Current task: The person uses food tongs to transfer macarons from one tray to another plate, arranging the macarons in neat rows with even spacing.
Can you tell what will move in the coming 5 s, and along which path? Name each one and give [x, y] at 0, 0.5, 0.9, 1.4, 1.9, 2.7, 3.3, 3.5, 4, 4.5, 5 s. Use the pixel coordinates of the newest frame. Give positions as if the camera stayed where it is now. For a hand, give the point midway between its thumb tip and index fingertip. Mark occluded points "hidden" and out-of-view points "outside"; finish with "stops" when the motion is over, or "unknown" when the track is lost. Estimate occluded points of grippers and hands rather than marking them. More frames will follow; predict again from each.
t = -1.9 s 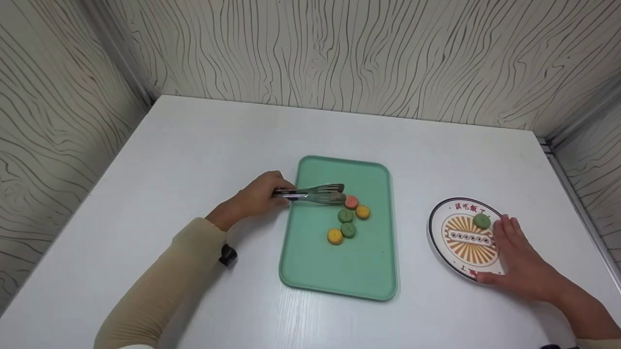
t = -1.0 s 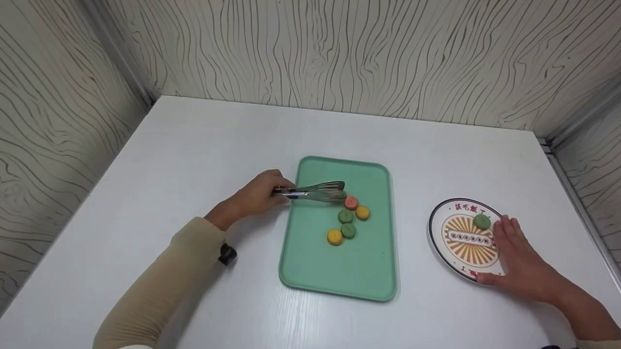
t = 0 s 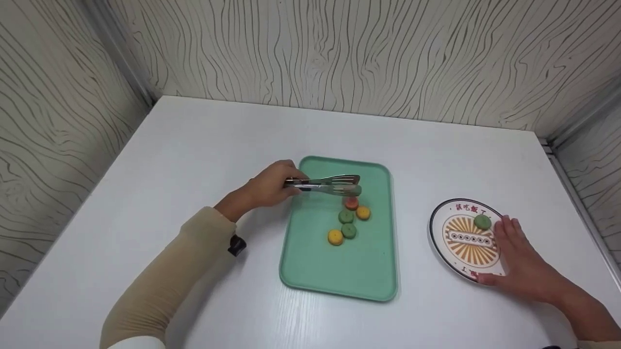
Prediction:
metal food tongs: [319, 185] [329, 183] [341, 183] [356, 183] [370, 180] [392, 187] [419, 194] [425, 195] [433, 203] [435, 205] [437, 207]
pink macaron: [351, 186] [362, 184] [375, 185] [391, 187] [407, 185] [428, 192] [454, 201] [460, 202] [466, 210] [467, 213] [468, 215]
left hand: [312, 196] [323, 192] [335, 191] [350, 192] [364, 189] [384, 196] [409, 203] [414, 205] [424, 211] stops

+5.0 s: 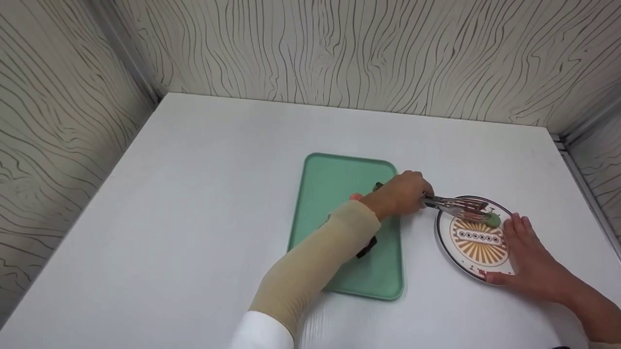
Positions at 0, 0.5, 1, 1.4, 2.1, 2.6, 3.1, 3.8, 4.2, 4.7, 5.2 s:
metal food tongs: [444, 205] [446, 205] [446, 205] [446, 205] [447, 205] [446, 203] [442, 198] [431, 188] [421, 185] [395, 179] [375, 178]
left hand: [435, 211] [437, 212] [437, 212] [437, 212] [439, 214] [438, 210] [435, 206] [423, 198] [413, 194] [388, 188] [369, 186]

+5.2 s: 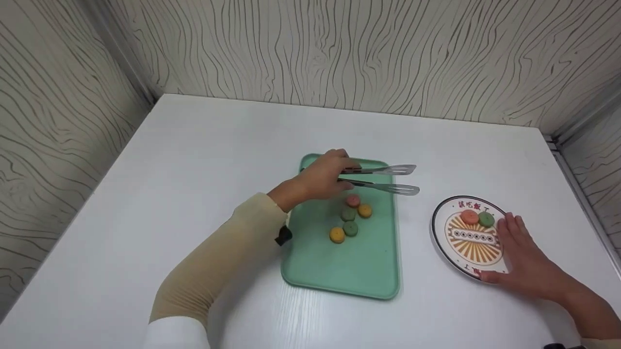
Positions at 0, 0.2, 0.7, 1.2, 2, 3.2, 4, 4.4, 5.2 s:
metal food tongs: [371, 178] [363, 179] [346, 181] [333, 183] [317, 188] [299, 210] [299, 220] [301, 226] [305, 227]
left hand: [365, 187] [357, 188] [339, 190] [326, 193] [311, 199] [293, 221] [293, 231] [293, 235] [297, 238]

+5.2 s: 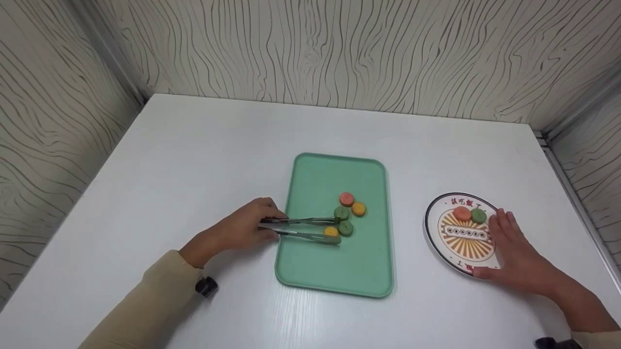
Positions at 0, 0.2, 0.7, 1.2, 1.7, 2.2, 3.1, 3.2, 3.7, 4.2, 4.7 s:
metal food tongs: [299, 227] [299, 227] [298, 226] [295, 220] [299, 210] [308, 199] [338, 183] [343, 182] [356, 180] [374, 181] [393, 186]
yellow macaron: [331, 234] [331, 234] [330, 231] [329, 225] [335, 214] [343, 205] [374, 191] [379, 191] [391, 187] [409, 189] [425, 193]
left hand: [291, 238] [291, 237] [291, 237] [288, 231] [292, 221] [298, 210] [328, 193] [332, 192] [346, 188] [364, 189] [380, 195]

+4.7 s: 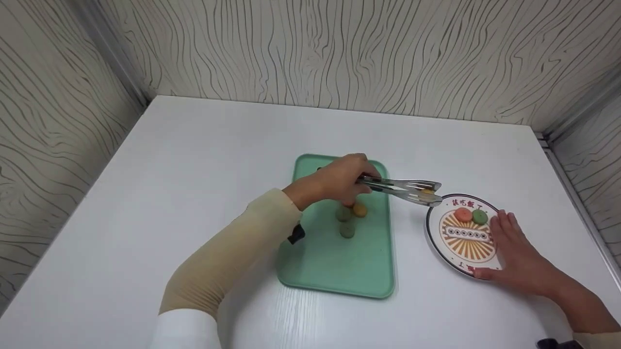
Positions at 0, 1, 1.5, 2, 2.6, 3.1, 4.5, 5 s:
metal food tongs: [394, 187] [410, 193] [418, 201] [421, 203] [422, 205] [422, 204] [422, 200] [410, 189]
yellow macaron: [426, 195] [441, 201] [447, 207] [449, 211] stops
left hand: [381, 196] [399, 202] [408, 209] [410, 211] [412, 211] [414, 212] [414, 208] [402, 198]

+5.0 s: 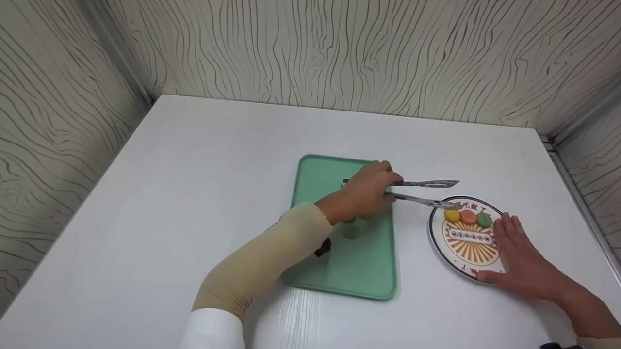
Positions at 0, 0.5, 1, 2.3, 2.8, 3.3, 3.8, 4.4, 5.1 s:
metal food tongs: [413, 191] [404, 186] [394, 184] [344, 187] [327, 199] [318, 210] [314, 220] [316, 225] [320, 227]
left hand: [405, 200] [395, 196] [385, 195] [335, 197] [320, 209] [310, 220] [308, 231] [309, 235] [312, 236]

